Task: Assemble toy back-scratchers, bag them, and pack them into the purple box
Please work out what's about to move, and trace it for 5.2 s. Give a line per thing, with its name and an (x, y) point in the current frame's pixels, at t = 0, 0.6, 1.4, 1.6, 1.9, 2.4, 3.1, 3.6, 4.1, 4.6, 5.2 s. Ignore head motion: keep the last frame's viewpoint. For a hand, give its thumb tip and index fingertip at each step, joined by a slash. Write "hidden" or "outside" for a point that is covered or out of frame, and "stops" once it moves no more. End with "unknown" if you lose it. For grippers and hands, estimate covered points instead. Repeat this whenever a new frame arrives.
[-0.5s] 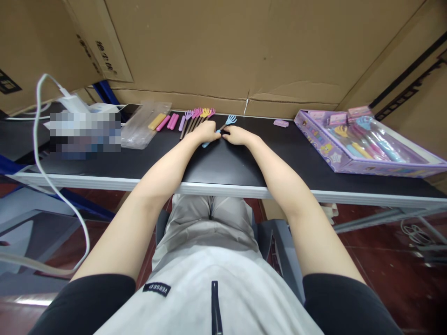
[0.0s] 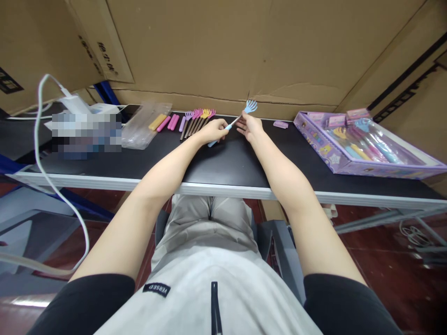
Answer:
blue telescopic back-scratcher: (232, 125) (228, 126) (232, 119) (231, 118) (232, 112) (220, 116) (228, 114) (220, 118) (233, 117) (227, 115) (226, 128)
right hand: (237, 106)/(237, 115) (237, 111)/(237, 116) (273, 114)/(274, 114) (272, 111)/(271, 114) (266, 103)/(263, 110) (239, 106)/(238, 113) (265, 101)/(257, 111) (236, 108)/(236, 116) (275, 117)/(277, 117) unknown

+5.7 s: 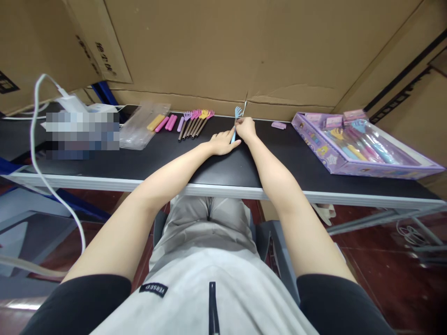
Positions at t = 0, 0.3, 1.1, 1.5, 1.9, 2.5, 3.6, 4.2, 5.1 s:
clear plastic sleeve bag: hidden hidden hidden hidden hidden (143, 125) (196, 106) (195, 116) (193, 121)
left hand: (238, 141)/(235, 128) (239, 143)/(232, 129) (227, 143)/(228, 134) (227, 143)/(229, 135) (225, 139)/(228, 137) (178, 117)/(159, 118) (207, 93)/(213, 92) (213, 121)/(219, 117) (212, 128)/(220, 121)
right hand: (236, 124)/(232, 125) (233, 127)/(229, 127) (234, 134)/(231, 128) (232, 142)/(224, 128) (233, 141)/(225, 127) (235, 141)/(226, 126) (216, 120)/(211, 115) (221, 126)/(220, 123) (217, 126)/(229, 125)

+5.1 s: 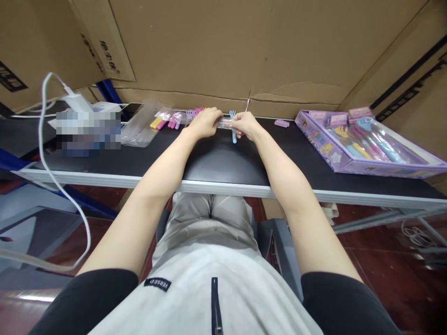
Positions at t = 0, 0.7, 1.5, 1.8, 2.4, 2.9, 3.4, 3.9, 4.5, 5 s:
blue telescopic back-scratcher: (233, 128) (233, 128) (234, 127) (239, 125) (252, 126) (238, 127) (217, 127) (211, 126) (218, 125) (226, 130)
clear plastic sleeve bag: (196, 119) (193, 122) (185, 122) (185, 122) (184, 121) (195, 122) (200, 125) (203, 125) (218, 123) (226, 128)
left hand: (214, 126)/(223, 119) (211, 127)/(216, 124) (203, 129)/(207, 123) (203, 129)/(207, 123) (204, 128)/(208, 121) (211, 130)/(215, 126) (217, 129)/(221, 127) (215, 129)/(221, 127) (227, 130)/(232, 131) (229, 141)/(237, 134)
right hand: (219, 124)/(232, 123) (226, 123)/(235, 126) (240, 137)/(241, 135) (254, 135)/(252, 133) (269, 127)/(268, 125) (253, 131)/(255, 129) (235, 134)/(236, 128) (234, 132)/(237, 131) (231, 146)/(239, 144) (229, 144)/(235, 144)

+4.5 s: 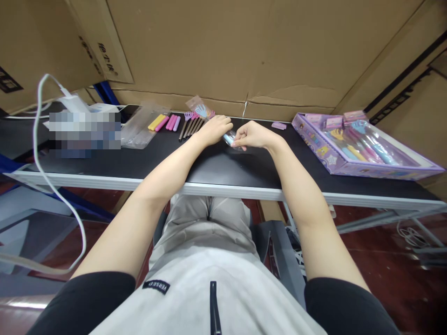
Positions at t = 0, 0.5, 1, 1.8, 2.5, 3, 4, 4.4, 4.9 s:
blue telescopic back-scratcher: (215, 128) (223, 132) (225, 133) (223, 128) (223, 128) (207, 129) (193, 131) stops
clear plastic sleeve bag: (215, 125) (223, 130) (226, 130) (225, 128) (224, 130) (208, 130) (196, 131) stops
small purple label card: (279, 125) (279, 125) (279, 125) (279, 125) (279, 125) (279, 125) (278, 125) (279, 124) (282, 115)
left hand: (225, 132)/(229, 133) (226, 142)/(234, 136) (220, 143)/(234, 142) (217, 135)/(222, 130) (213, 136)/(219, 130) (192, 131)/(195, 122) (207, 124)/(209, 107) (211, 130)/(217, 115) (204, 130)/(210, 122)
right hand: (228, 148)/(237, 146) (226, 146)/(233, 146) (222, 148)/(230, 147) (227, 140)/(231, 144) (227, 140)/(231, 145) (240, 131)/(243, 134) (281, 125)/(283, 121) (280, 127)/(284, 122) (287, 114)/(285, 115)

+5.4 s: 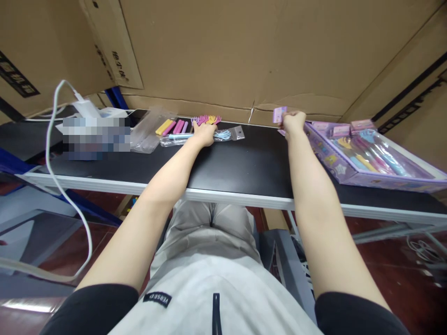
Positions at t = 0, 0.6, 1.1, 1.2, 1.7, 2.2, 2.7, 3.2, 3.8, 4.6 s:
blue telescopic back-scratcher: (198, 137) (199, 137) (199, 137) (198, 137) (192, 138) (192, 138) (192, 138) stops
clear plastic sleeve bag: (202, 137) (201, 138) (201, 138) (200, 138) (196, 139) stops
small purple label card: (276, 125) (257, 127) (249, 128) (246, 129) (244, 128) (237, 129) (244, 130) (240, 131) (241, 133) (251, 126)
left hand: (207, 137)/(215, 132) (211, 139)/(213, 131) (230, 144)/(231, 134) (229, 144)/(231, 135) (231, 144)/(235, 132) (228, 140)/(233, 136) (230, 144)/(233, 130) (234, 144)/(230, 130) (233, 144)/(230, 130) (233, 144)/(235, 131)

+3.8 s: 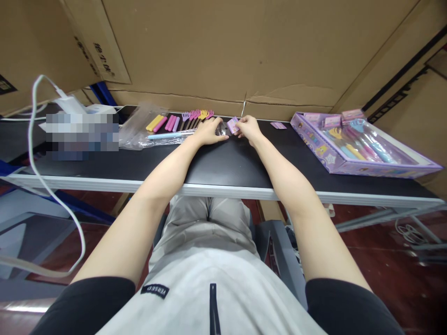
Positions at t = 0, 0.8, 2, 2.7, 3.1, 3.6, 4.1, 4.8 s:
small purple label card: (233, 126) (243, 118) (234, 127) (234, 125) (231, 128) (230, 129) stops
right hand: (235, 125)/(239, 121) (239, 117)/(244, 115) (231, 128)/(231, 125) (228, 127)/(230, 124) (229, 131)/(229, 125) (227, 130)/(228, 125) (230, 127)/(230, 126) (228, 124)/(231, 126)

